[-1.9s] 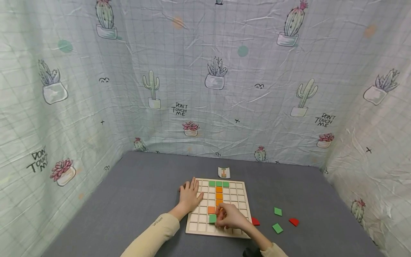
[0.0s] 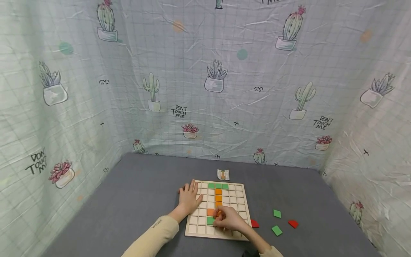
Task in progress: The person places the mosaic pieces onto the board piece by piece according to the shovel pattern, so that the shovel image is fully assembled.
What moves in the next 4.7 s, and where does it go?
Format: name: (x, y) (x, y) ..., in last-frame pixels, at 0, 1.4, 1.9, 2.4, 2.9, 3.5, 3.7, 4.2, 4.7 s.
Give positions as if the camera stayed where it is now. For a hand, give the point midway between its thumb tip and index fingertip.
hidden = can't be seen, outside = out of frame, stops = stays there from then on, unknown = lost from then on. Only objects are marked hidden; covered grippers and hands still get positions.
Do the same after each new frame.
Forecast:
right hand: (213, 223) (256, 218) (271, 215) (278, 214) (279, 216) (275, 214) stops

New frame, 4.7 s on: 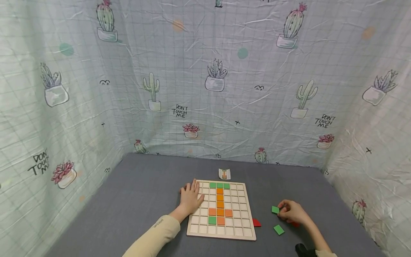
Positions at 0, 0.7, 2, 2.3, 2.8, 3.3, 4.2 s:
green square tile: (275, 210) (267, 212) (231, 224) (225, 226) (221, 229) stops
right hand: (277, 214) (268, 215) (233, 228) (228, 230) (224, 232) stops

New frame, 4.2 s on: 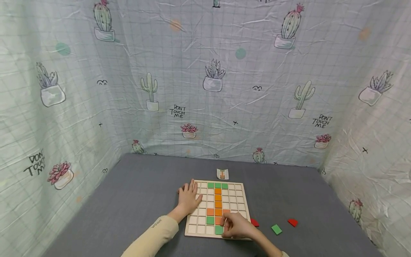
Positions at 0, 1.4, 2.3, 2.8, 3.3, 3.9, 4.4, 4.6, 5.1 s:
right hand: (221, 234) (243, 227) (275, 225) (281, 229) (279, 232) stops

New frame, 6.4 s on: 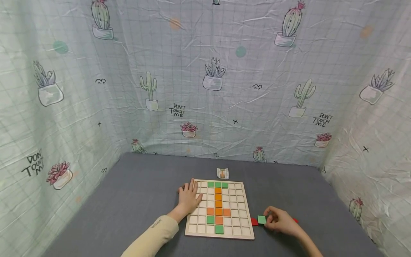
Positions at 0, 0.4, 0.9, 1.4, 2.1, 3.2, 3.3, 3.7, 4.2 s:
green square tile: (262, 220) (252, 219) (241, 219) (231, 220) (227, 221) stops
right hand: (264, 223) (254, 222) (242, 222) (233, 223) (229, 224) (229, 224) (228, 224) (233, 219) (250, 217)

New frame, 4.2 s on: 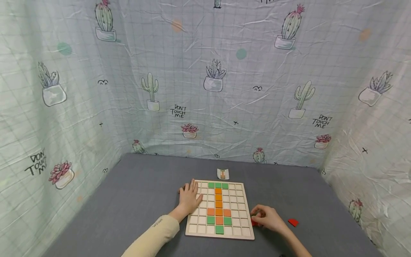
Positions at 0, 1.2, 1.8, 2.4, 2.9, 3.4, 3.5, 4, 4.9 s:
red quarter-circle tile: (254, 223) (255, 223) (255, 221) (259, 220) (259, 220) (260, 220) (259, 220) (252, 222) (232, 225)
right hand: (250, 217) (253, 225) (252, 223) (257, 223) (258, 223) (258, 223) (258, 223) (252, 225) (231, 229)

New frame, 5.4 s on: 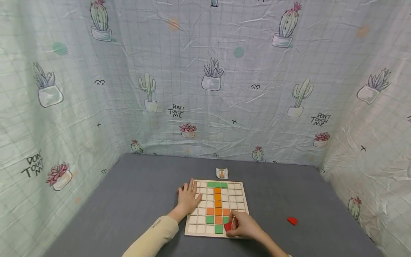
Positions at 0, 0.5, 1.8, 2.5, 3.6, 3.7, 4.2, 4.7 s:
right hand: (227, 231) (228, 232) (225, 231) (227, 230) (283, 223) (289, 223) (294, 224) (292, 223)

